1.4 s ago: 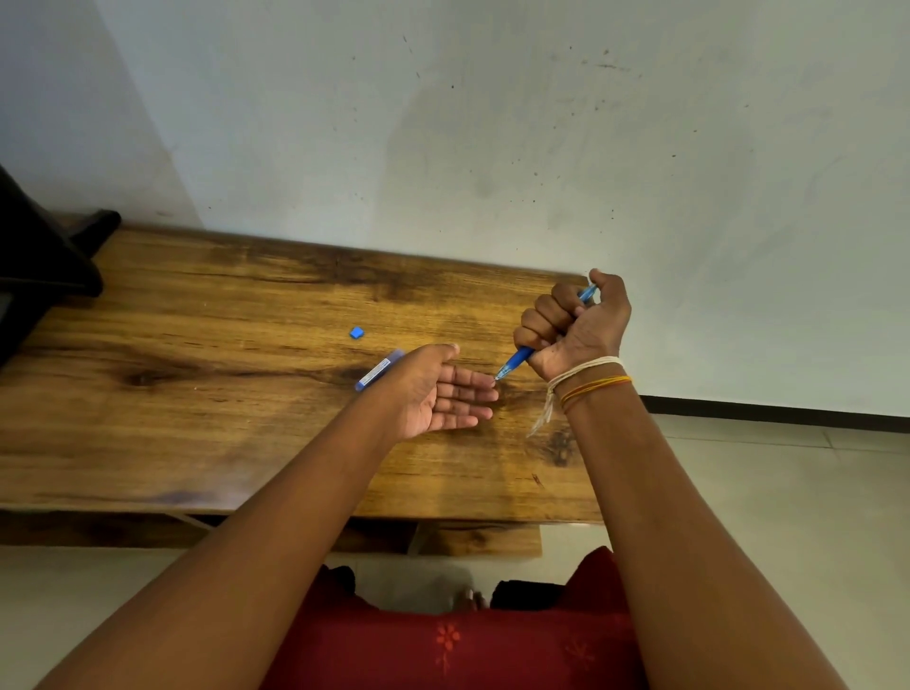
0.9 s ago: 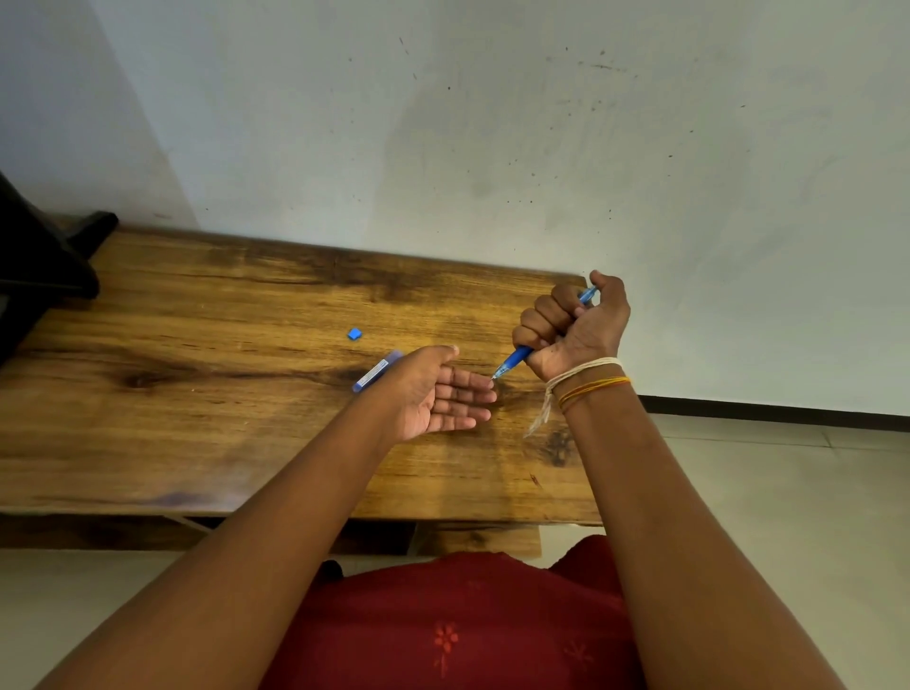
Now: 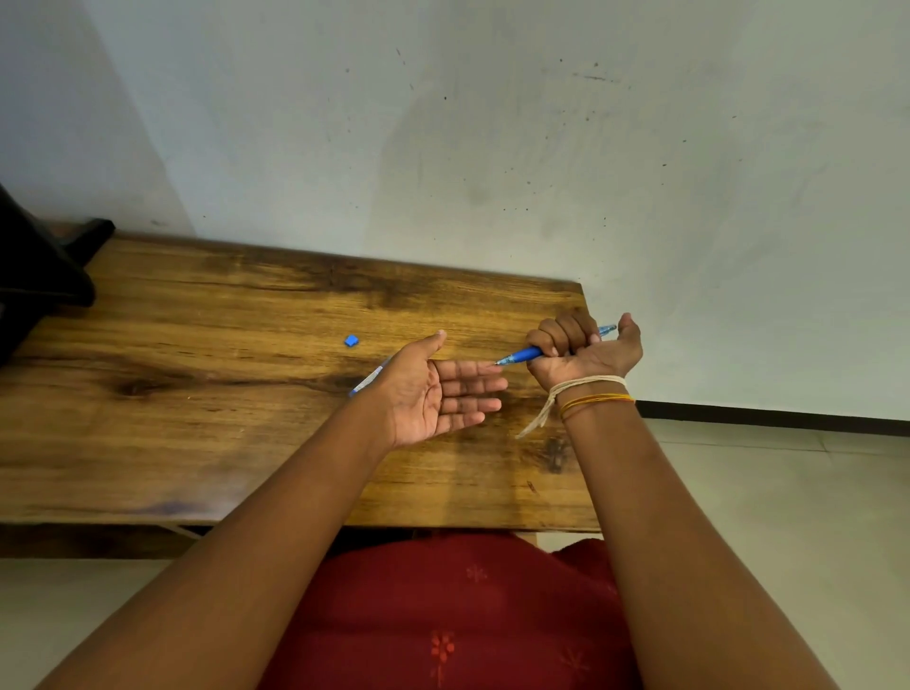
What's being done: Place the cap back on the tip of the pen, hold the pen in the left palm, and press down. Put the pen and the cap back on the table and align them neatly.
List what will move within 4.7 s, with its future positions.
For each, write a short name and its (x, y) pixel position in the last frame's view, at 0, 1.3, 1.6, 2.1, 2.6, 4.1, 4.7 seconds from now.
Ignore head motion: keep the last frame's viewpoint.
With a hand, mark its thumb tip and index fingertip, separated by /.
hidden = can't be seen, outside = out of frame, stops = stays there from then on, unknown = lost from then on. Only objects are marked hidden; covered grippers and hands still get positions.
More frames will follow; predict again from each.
blue mechanical pen: (555, 346) (541, 340) (537, 338) (508, 362) (484, 375) (489, 384) (489, 384)
small blue cap: (350, 340) (350, 340) (350, 340) (350, 340) (350, 340) (357, 340) (423, 327)
small translucent blue lead case with white label: (368, 378) (368, 378) (368, 378) (368, 378) (368, 378) (368, 378) (385, 367)
left hand: (446, 335)/(501, 378) (442, 340)/(490, 380) (437, 340)/(484, 374) (447, 351)/(469, 371) (409, 345)/(428, 349) (331, 374)/(319, 328) (386, 359)/(382, 353)
right hand: (620, 313)/(591, 344) (558, 323)/(563, 318) (546, 312)/(547, 315) (497, 328)/(509, 342) (469, 344)/(489, 351) (357, 344)/(357, 339) (417, 336)/(419, 326)

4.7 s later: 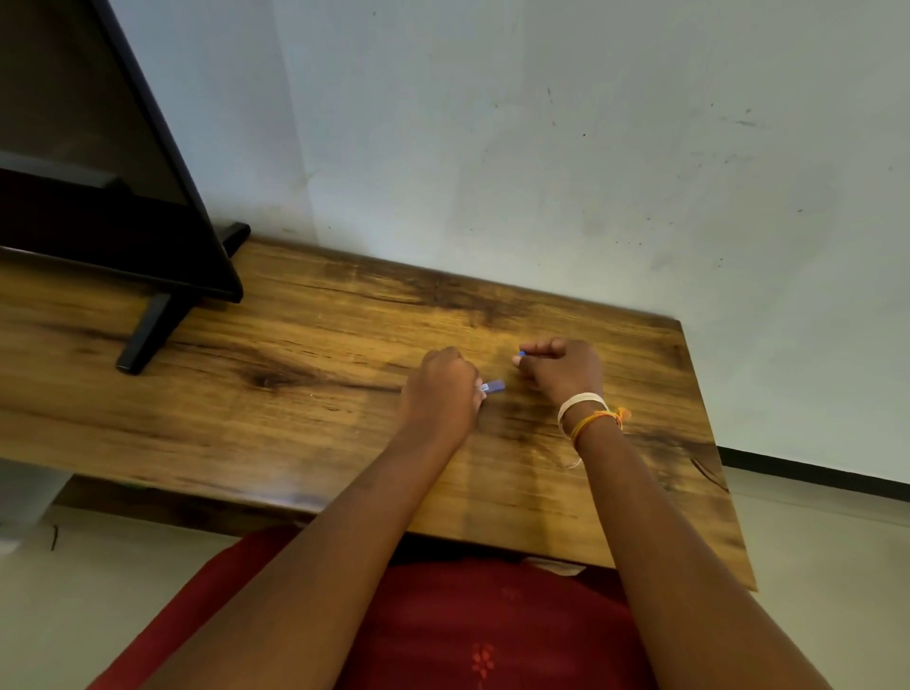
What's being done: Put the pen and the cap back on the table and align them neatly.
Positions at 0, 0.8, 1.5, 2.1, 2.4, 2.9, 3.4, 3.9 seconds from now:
blue mechanical pen: (594, 420) (594, 420) (594, 420) (594, 420) (594, 420) (599, 409) (547, 389) (550, 391)
small blue cap: (522, 353) (538, 342) (535, 339) (524, 336) (529, 349) (530, 362) (515, 359) (511, 361)
small translucent blue lead case with white label: (482, 388) (515, 356) (513, 348) (504, 346) (518, 383) (524, 393) (512, 388) (509, 390)
left hand: (484, 381)/(479, 374) (508, 358)/(511, 351) (507, 350)/(502, 342) (497, 350)/(492, 342) (525, 373)/(520, 375) (533, 382)/(525, 389) (512, 371)/(513, 379) (514, 367)/(506, 381)
right hand: (513, 361)/(516, 352) (538, 344)/(536, 339) (543, 343)/(537, 335) (536, 352)/(520, 330) (542, 351)/(526, 333) (572, 401)/(601, 401) (525, 382)/(539, 387) (525, 383)/(545, 393)

